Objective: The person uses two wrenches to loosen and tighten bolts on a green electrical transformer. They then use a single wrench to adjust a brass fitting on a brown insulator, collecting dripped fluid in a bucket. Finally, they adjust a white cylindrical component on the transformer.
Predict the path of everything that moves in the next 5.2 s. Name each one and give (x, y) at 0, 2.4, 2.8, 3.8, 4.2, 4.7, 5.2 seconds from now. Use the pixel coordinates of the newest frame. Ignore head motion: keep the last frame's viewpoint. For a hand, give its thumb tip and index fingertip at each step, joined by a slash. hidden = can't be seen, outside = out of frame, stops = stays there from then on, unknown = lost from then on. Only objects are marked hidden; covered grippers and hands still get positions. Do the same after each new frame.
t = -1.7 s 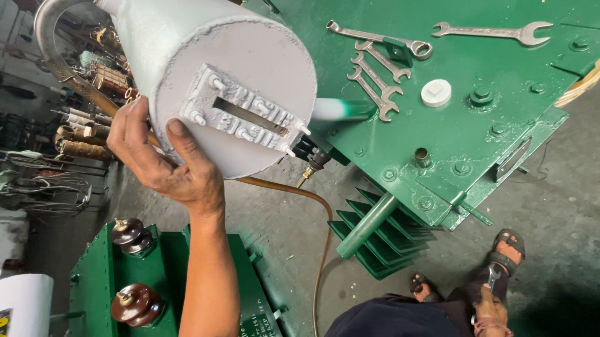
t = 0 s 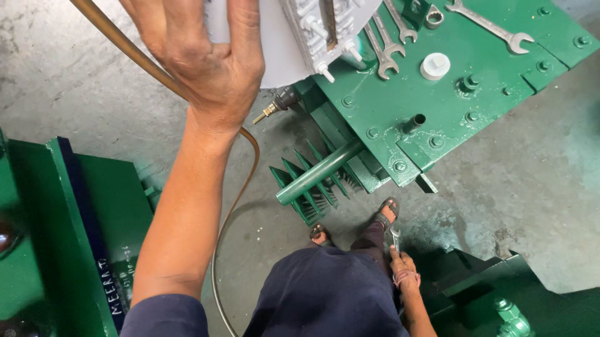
silver open-end wrench: (397, 257) (415, 239) (416, 237) (403, 237) (396, 241) (349, 241) (273, 127)
left hand: outside (224, 12)/outside outside outside outside outside outside
right hand: (390, 242)/(391, 255) (408, 221)/(413, 231) (408, 221)/(414, 230) (394, 225)/(400, 234) (381, 238)/(383, 247) (347, 244)/(351, 246) (274, 130)/(288, 132)

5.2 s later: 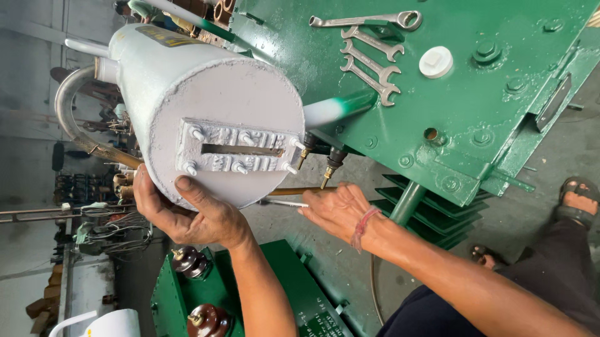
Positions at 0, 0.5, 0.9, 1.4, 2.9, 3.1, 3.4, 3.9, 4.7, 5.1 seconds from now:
silver open-end wrench: (304, 205) (328, 202) (354, 211) (350, 124) (376, 202) (387, 217) (392, 223) (396, 217) (339, 69) (371, 85)
left hand: (176, 178)/(144, 173) (179, 179)/(148, 173) (177, 177)/(146, 172) (177, 179)/(145, 177) (183, 172)/(148, 170) (186, 167)/(151, 168) (188, 163)/(155, 165) (190, 159)/(155, 163) (211, 159)/(174, 176) (218, 171)/(183, 186)
right hand: (304, 208)/(319, 202) (325, 209)/(341, 208) (355, 212)/(368, 218) (351, 125)/(347, 148) (375, 199)/(383, 219) (385, 213)/(398, 232) (388, 223)/(408, 237) (391, 221)/(417, 225) (334, 63)/(353, 84) (366, 81)/(383, 101)

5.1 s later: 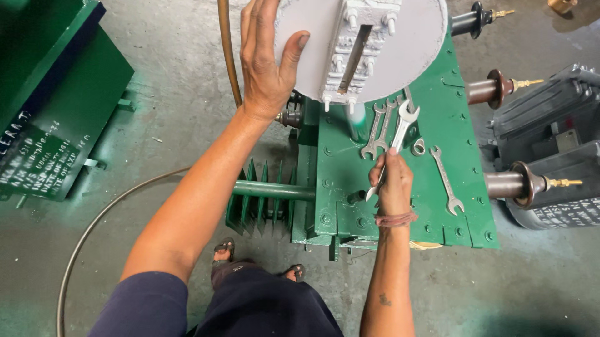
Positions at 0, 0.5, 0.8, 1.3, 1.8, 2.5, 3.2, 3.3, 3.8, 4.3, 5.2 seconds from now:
silver open-end wrench: (391, 154) (380, 199) (379, 201) (376, 201) (375, 203) (377, 201) (378, 206) (381, 206) (373, 207) (438, 199) (428, 198)
left hand: (307, 34)/outside (293, 58)/(264, 18) (295, 83)/(268, 48) (306, 99)/(297, 81) (337, 132)/(338, 105) (375, 148)/(337, 88) (341, 150)/(346, 125) (332, 153)/(340, 136) (340, 128)/(341, 124) (351, 111)/(352, 104) (369, 90)/(369, 75)
right hand: (395, 150)/(378, 164) (384, 195)/(371, 206) (382, 199)/(370, 210) (378, 199)/(366, 211) (377, 200)/(365, 211) (378, 200)/(368, 212) (380, 205)/(368, 216) (381, 205)/(369, 218) (374, 208)/(362, 220) (436, 199)/(437, 213) (422, 197)/(432, 208)

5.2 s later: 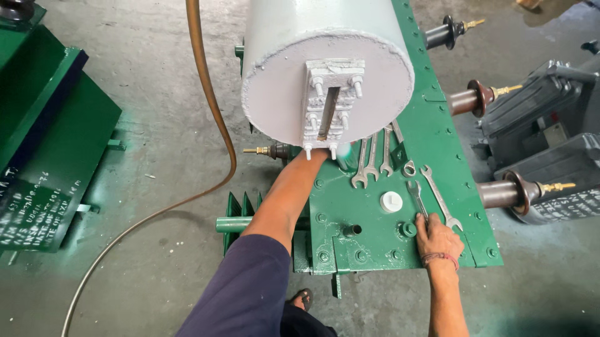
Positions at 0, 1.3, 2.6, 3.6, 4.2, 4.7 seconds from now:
left hand: (350, 118)/(349, 104) (357, 119)/(354, 99) (364, 122)/(360, 96) (364, 121)/(360, 90) stops

